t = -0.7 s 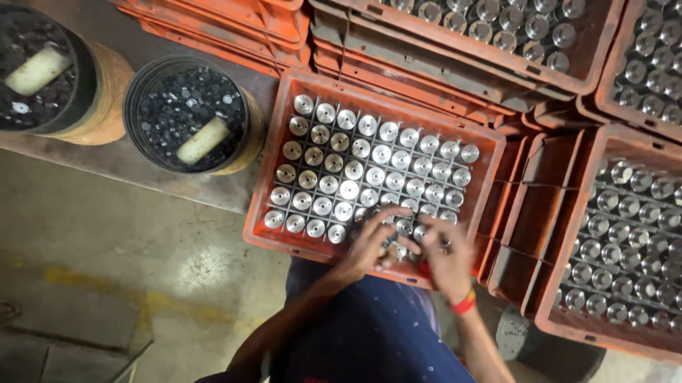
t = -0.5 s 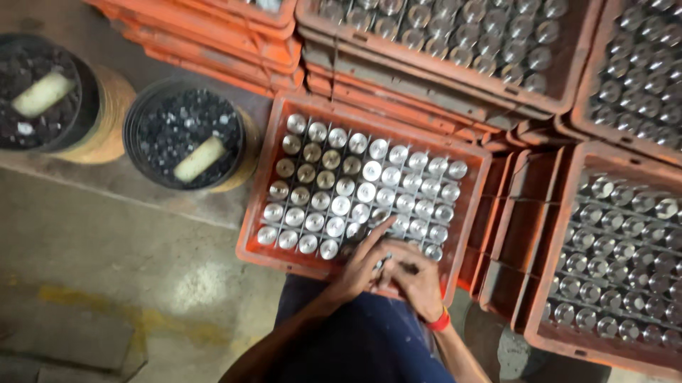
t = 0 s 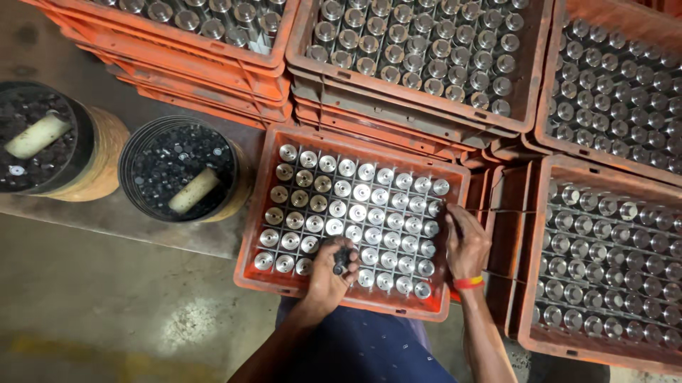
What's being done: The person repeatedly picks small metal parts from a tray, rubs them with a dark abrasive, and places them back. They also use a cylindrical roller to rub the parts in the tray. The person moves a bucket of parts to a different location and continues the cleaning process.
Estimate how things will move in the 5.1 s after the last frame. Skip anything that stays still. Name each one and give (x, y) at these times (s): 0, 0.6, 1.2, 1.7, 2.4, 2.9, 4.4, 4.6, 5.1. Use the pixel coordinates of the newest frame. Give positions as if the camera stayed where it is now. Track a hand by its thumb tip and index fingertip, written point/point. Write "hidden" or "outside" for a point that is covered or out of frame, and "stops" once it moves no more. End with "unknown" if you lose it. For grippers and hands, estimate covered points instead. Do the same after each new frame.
handful of small dark parts: (342, 260) (345, 272) (344, 268) (352, 271) (332, 261) (346, 274) (352, 280) (360, 285) hidden
left hand: (340, 246)/(348, 249) (351, 254)/(359, 255) (341, 242)/(349, 250) (358, 261)/(360, 238) (333, 241)/(341, 240) (352, 257)/(357, 251) (349, 253)/(363, 260) (361, 264)/(373, 253) (293, 239)/(295, 232)
right hand: (447, 218)/(450, 207) (416, 241)/(419, 231) (451, 190)/(452, 181) (381, 252)/(379, 258) (422, 196)/(426, 180) (393, 245)/(389, 239) (409, 233)/(415, 221) (382, 267)/(383, 254) (410, 256)/(410, 244)

